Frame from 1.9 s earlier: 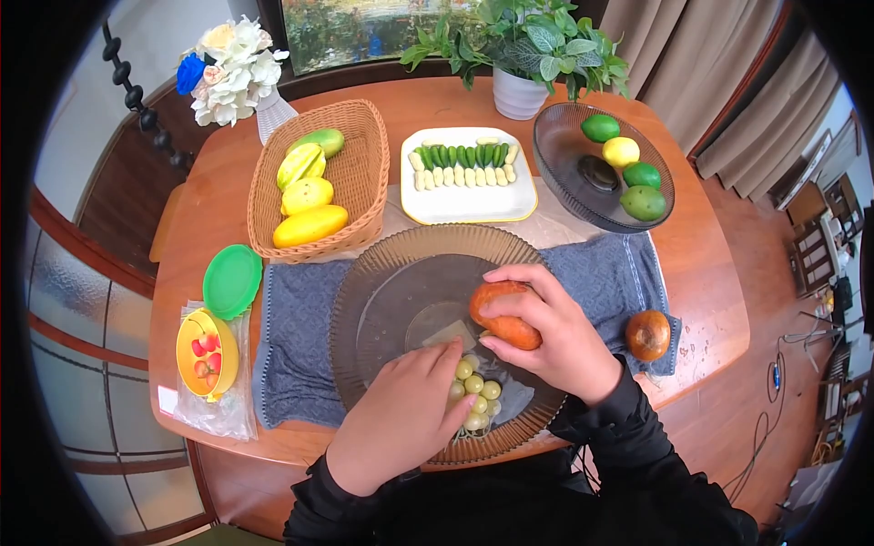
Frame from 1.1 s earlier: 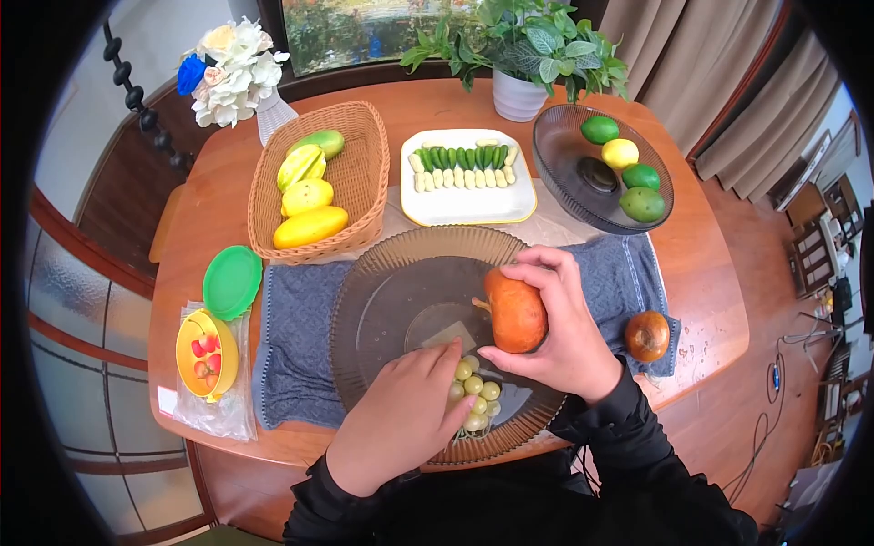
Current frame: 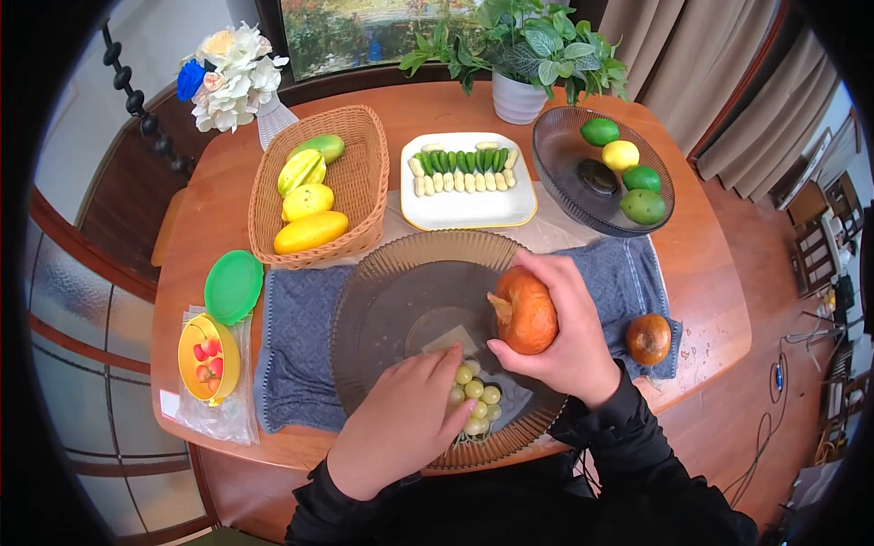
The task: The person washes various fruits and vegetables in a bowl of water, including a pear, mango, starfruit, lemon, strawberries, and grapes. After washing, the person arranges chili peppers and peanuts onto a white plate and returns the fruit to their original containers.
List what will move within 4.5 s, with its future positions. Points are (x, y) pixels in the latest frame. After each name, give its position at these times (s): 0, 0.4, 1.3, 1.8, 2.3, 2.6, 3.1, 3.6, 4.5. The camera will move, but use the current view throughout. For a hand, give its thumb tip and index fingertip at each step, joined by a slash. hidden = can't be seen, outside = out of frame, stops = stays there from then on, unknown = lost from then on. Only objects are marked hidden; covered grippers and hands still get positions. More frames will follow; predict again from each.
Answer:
orange-red pomegranate: (524, 311) (535, 304) (542, 301) (539, 296) (535, 302) (567, 290) (597, 148) (562, 133) (570, 138)
right hand: (493, 347)/(512, 266) (502, 328)/(531, 258) (503, 331)/(545, 267) (509, 327)/(535, 266) (509, 332)/(537, 265) (537, 339)/(565, 247) (583, 129)/(605, 134) (544, 141)/(571, 120) (598, 142)/(612, 114)

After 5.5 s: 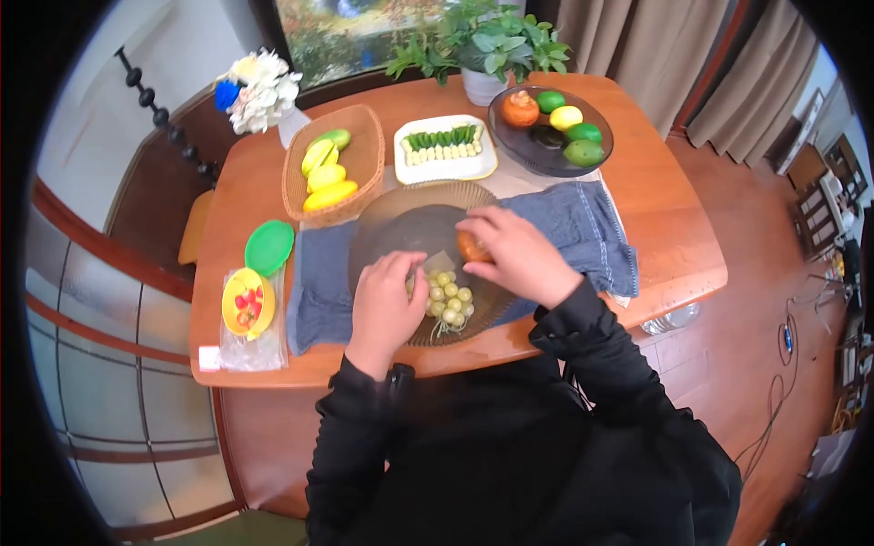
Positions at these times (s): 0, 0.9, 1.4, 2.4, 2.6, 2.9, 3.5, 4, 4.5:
brown pear: (475, 246) (459, 242) (456, 239) (472, 226) (464, 221) (455, 234) (443, 241) (442, 252) (456, 231)
left hand: (420, 273)/(422, 259) (419, 273)/(421, 266) (402, 261)/(408, 253) (346, 254)/(347, 255) (345, 253)/(349, 253) (347, 253)/(350, 249) (362, 249)/(366, 246) stops
right hand: (470, 266)/(465, 222) (467, 272)/(457, 214) (458, 262)/(446, 225) (467, 266)/(454, 254) (467, 266)/(447, 255) (467, 271)/(440, 247) (464, 271)/(433, 238) (465, 284)/(430, 254) (467, 271)/(449, 234)

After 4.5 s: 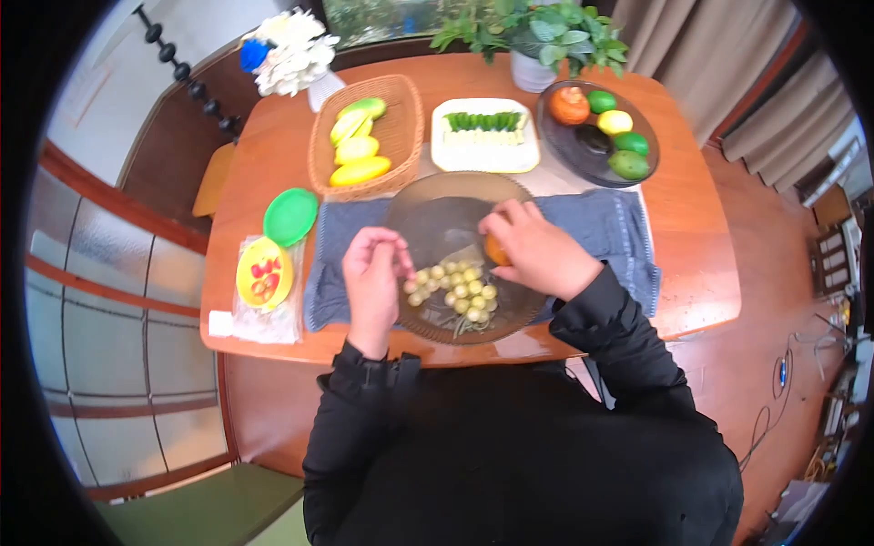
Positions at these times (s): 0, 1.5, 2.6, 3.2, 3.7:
brown pear: (498, 247) (552, 113) (575, 140) stops
bunch of green grapes: (457, 289) (457, 289) (466, 274) (463, 226) (561, 111)
left hand: (389, 239)/(392, 238) (406, 242)/(411, 235) (455, 290)/(450, 260) (447, 255)/(439, 219) (446, 271)/(441, 232)
right hand: (497, 273)/(484, 234) (562, 139)/(545, 94) (493, 291)/(464, 258) (493, 242)/(474, 207) (580, 112)/(566, 82)

